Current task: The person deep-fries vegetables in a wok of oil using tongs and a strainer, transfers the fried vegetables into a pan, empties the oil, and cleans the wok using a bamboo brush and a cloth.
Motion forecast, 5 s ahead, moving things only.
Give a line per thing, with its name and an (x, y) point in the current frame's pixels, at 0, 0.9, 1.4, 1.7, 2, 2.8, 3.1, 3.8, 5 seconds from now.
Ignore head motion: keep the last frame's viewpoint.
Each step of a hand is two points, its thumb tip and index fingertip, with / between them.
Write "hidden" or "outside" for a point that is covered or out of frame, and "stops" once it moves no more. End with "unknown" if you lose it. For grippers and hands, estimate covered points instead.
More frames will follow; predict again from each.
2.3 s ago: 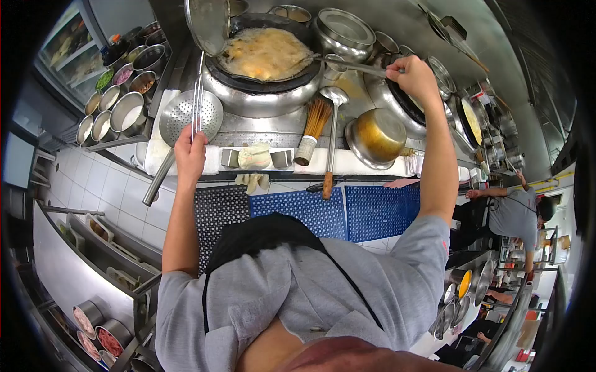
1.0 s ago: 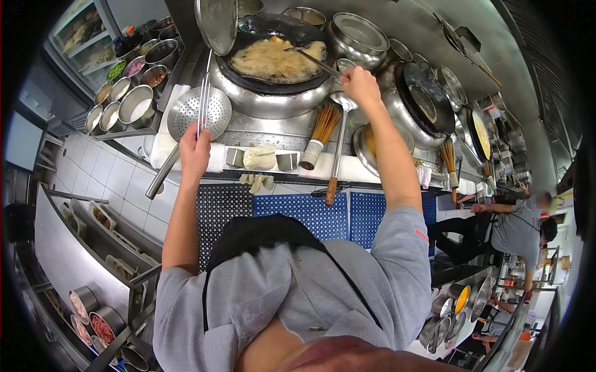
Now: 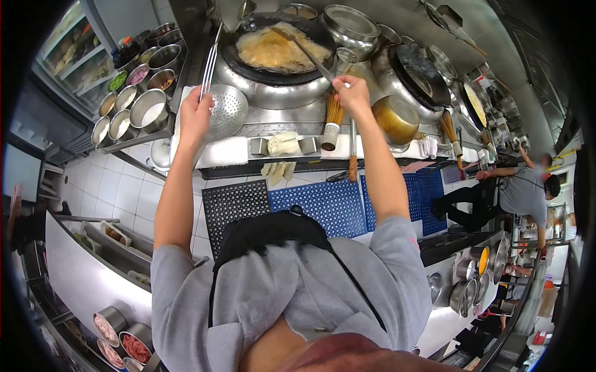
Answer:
wire-handled mesh strainer: (228, 17) (207, 33) (222, 19) (277, 14) (322, 26) (298, 37) (285, 30) (256, 20) (323, 37)
long metal spatula: (307, 54) hidden hidden (196, 76) stops
pale yellow cloth: (277, 171) (277, 171) (277, 171) (277, 171) (277, 171) (272, 182) (274, 184) (274, 184) (269, 182)
left hand: (209, 96)/(214, 92) (192, 55)/(197, 53) (196, 76)/(205, 85) (259, 94)/(264, 102) (282, 166)/(277, 175) (273, 189)/(271, 187) (269, 191)/(268, 184) (269, 201)/(269, 198) (266, 205)/(262, 205)
right hand: (333, 83)/(336, 82) (165, 104)/(178, 87) (206, 90)/(199, 94) (263, 86)/(263, 77) (336, 81)/(332, 79) (339, 83)/(331, 78) (342, 82)/(334, 74) (314, 74)/(309, 59) (330, 74)/(330, 72)

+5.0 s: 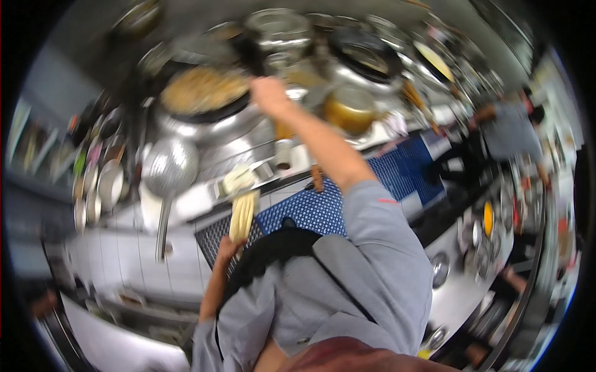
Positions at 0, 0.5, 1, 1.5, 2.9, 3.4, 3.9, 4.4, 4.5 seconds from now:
wire-handled mesh strainer: (248, 54) (215, 85) stops
steel bowl with browned underside: (350, 111) (350, 111) (350, 111) (350, 111) (350, 111) (350, 111) (348, 115) (341, 87) (346, 95)
pale yellow cloth: (243, 216) (260, 208) (256, 202) (250, 211) (249, 202) stops
left hand: (245, 241)/(242, 241) (263, 215)/(262, 207) (264, 210)/(268, 204) (263, 218)/(265, 212) (220, 253)/(219, 252) (221, 245)/(220, 242) (232, 236)/(229, 233) (238, 234)/(235, 231) (234, 237)/(231, 233)
right hand: (258, 95)/(258, 92) (264, 145)/(267, 137) (272, 204)/(272, 205) (253, 236)/(253, 226) (359, 272)/(363, 273) (351, 172)/(348, 175) (360, 143)/(360, 145) (355, 76)/(358, 74) (343, 92)/(342, 89)

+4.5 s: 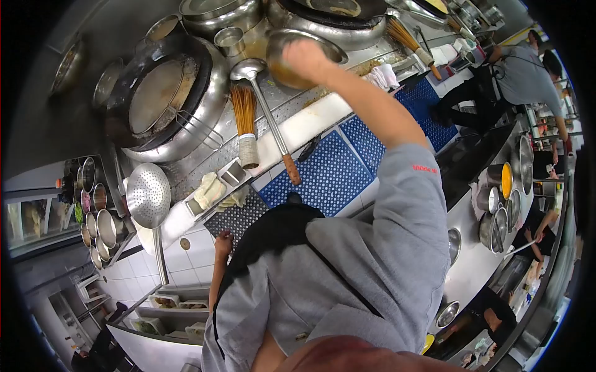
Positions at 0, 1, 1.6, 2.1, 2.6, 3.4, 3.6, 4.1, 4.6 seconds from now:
wire-handled mesh strainer: (158, 98) (158, 98) (158, 98) (158, 98) (154, 98) (170, 61) (155, 74) (123, 93) (123, 105)
steel bowl with browned underside: (305, 58) (279, 39) (270, 37) stops
pale yellow cloth: (235, 199) (235, 199) (232, 202) (231, 225) (210, 224) (227, 213) (219, 232) (215, 223) (215, 223)
steel ladle with wooden handle: (270, 118) (271, 135) (275, 131) stops
left hand: (231, 235)/(227, 230) (297, 181)/(300, 178) (241, 203)/(241, 202) (228, 236)/(231, 232) (221, 278)/(218, 275) (235, 212)/(235, 206) (228, 227)/(229, 223) (237, 254)/(238, 250) (225, 273)/(223, 271)
right hand: (295, 59)/(294, 55) (263, 64)/(264, 60) (259, 205)/(262, 205) (234, 211)/(242, 207) (192, 148)/(189, 132) (208, 112)/(203, 111) (193, 120)/(189, 119) (170, 154)/(163, 145) (170, 158)/(167, 150)

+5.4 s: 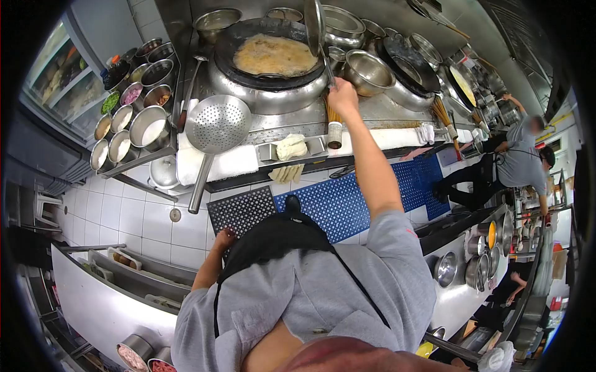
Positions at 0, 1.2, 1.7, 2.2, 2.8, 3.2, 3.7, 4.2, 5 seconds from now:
wire-handled mesh strainer: (315, 28) (259, 36) (246, 30) (271, 40) (312, 39) (280, 39) (265, 36) (248, 26) (301, 27)
left hand: (234, 236)/(233, 235) (229, 243)/(229, 242) (229, 252)/(228, 253) (229, 242)/(227, 239) (227, 244)/(227, 242) (225, 248)/(225, 245) (227, 245)/(227, 240) (229, 253)/(227, 249) (240, 229)/(238, 221)
right hand: (334, 87)/(335, 80) (319, 94)/(314, 91) (293, 82)/(288, 79) (338, 92)/(332, 86) (314, 96)/(312, 91) (307, 88)/(301, 84) (326, 95)/(319, 89) (300, 77)/(296, 68) (355, 86)/(351, 78)

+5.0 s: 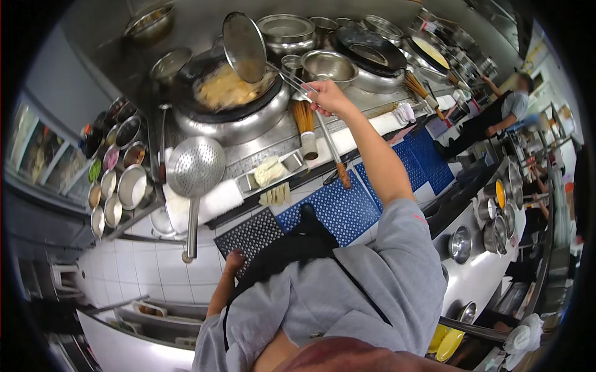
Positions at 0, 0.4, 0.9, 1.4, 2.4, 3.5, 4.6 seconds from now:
wire-handled mesh strainer: (246, 48) (310, 2) (323, 8) (293, 22) (233, 59) (214, 76) (188, 85)
left hand: (246, 259)/(242, 252) (276, 202)/(273, 206) (281, 204)/(275, 205) (269, 228)/(263, 229) (228, 278)/(228, 279) (224, 278)/(224, 277) (229, 280)/(228, 279)
right hand: (308, 94)/(303, 86) (349, 44)/(343, 39) (340, 24)/(338, 24) (322, 55)/(318, 47) (309, 98)/(304, 88) (275, 110)/(268, 109) (261, 118)/(253, 109)

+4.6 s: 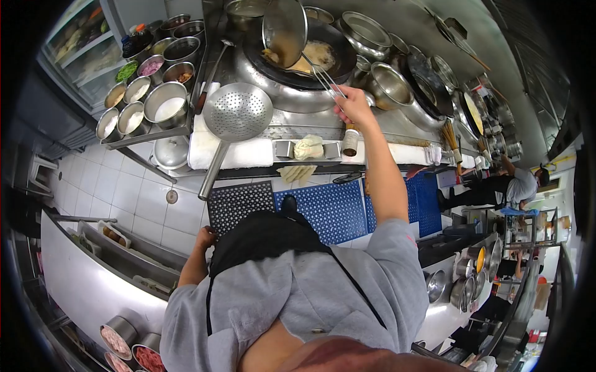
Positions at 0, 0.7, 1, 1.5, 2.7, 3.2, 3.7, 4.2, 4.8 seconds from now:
wire-handled mesh strainer: (285, 33) (325, 32) (320, 22) (314, 38) (312, 39) (292, 24) (294, 35) (342, 30) (320, 41)
left hand: (216, 235)/(215, 234) (210, 228)/(210, 223) (208, 238)/(210, 232) (219, 227)/(218, 227) (216, 237)/(214, 240) (217, 231)/(216, 227) (213, 241)/(215, 240) (215, 222)/(217, 220) (212, 236)/(214, 236)
right hand: (337, 99)/(332, 87) (353, 103)/(351, 92) (327, 78)/(323, 72) (360, 107)/(357, 96) (345, 101)/(341, 94) (337, 90)/(336, 77) (347, 106)/(343, 94) (371, 106)/(370, 95) (328, 94)/(325, 88)

